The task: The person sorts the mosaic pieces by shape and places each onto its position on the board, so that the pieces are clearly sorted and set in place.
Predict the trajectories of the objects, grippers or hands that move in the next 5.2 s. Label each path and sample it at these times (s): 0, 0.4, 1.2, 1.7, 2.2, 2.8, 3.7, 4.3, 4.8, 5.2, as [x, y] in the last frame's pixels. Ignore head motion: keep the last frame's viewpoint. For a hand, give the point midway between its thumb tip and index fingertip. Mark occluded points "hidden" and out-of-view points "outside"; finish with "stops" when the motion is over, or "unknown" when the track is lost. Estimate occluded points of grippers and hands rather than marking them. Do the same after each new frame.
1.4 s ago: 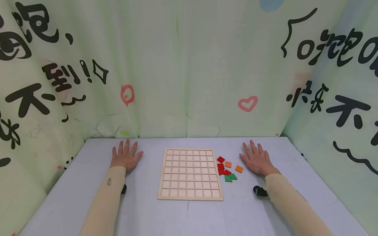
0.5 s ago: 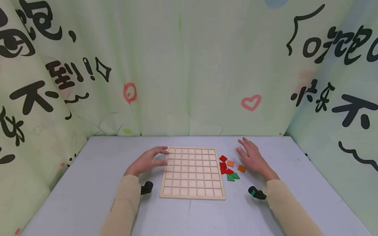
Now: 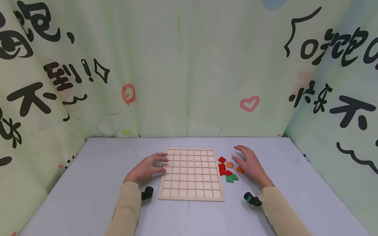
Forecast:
red square tile: [222, 159] [222, 159] [222, 159] [221, 159] [224, 158] [224, 157] [217, 151] [207, 153] [198, 155] [190, 158]
right hand: [237, 152] [234, 155] [228, 155] [226, 158] [228, 156] [227, 156] [221, 150] [211, 152] [202, 154] [194, 157]

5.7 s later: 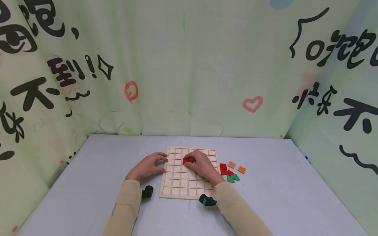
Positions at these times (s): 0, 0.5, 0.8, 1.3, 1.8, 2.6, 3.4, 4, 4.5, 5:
right hand: [190, 160] [189, 160] [189, 160] [189, 161] [189, 161] [191, 158] [206, 153] [232, 158] [246, 164] [245, 167]

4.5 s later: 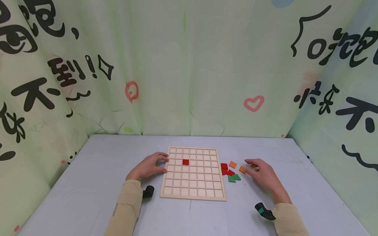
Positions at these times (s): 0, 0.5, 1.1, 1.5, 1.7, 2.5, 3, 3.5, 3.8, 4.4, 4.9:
orange square tile: [242, 170] [242, 170] [242, 169] [243, 169] [241, 167] [225, 159] [214, 156] [205, 154] [201, 154] [196, 158] [193, 161]
right hand: [248, 163] [246, 167] [246, 167] [246, 168] [244, 165] [229, 158] [219, 155] [209, 154] [206, 153] [201, 157] [198, 160]

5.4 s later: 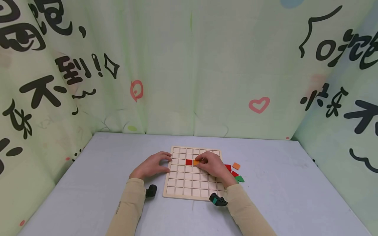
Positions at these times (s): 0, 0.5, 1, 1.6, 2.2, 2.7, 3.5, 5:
right hand: [201, 161] [201, 161] [201, 160] [201, 161] [201, 160] [211, 158] [241, 162] [244, 164]

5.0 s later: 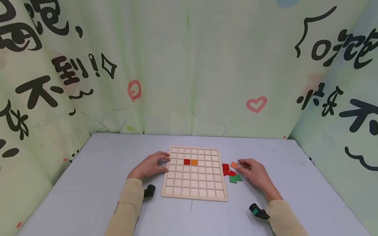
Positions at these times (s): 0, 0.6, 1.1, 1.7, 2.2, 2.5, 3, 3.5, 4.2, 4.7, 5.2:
light orange square tile: [234, 165] [234, 165] [234, 165] [234, 166] [236, 164] [236, 163] [231, 158] [220, 154] [211, 155] [205, 158] [202, 162]
right hand: [242, 163] [239, 164] [239, 164] [238, 165] [239, 163] [240, 161] [235, 156] [225, 153] [216, 153] [210, 157] [207, 160]

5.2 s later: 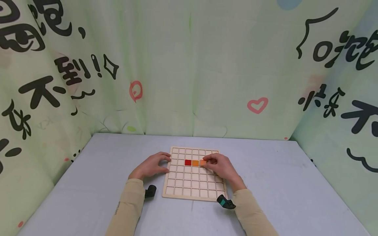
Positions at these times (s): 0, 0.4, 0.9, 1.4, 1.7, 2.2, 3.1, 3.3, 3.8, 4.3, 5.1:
right hand: [208, 161] [208, 162] [207, 162] [207, 162] [207, 162] [208, 162] [212, 160] [220, 158] [234, 163] stops

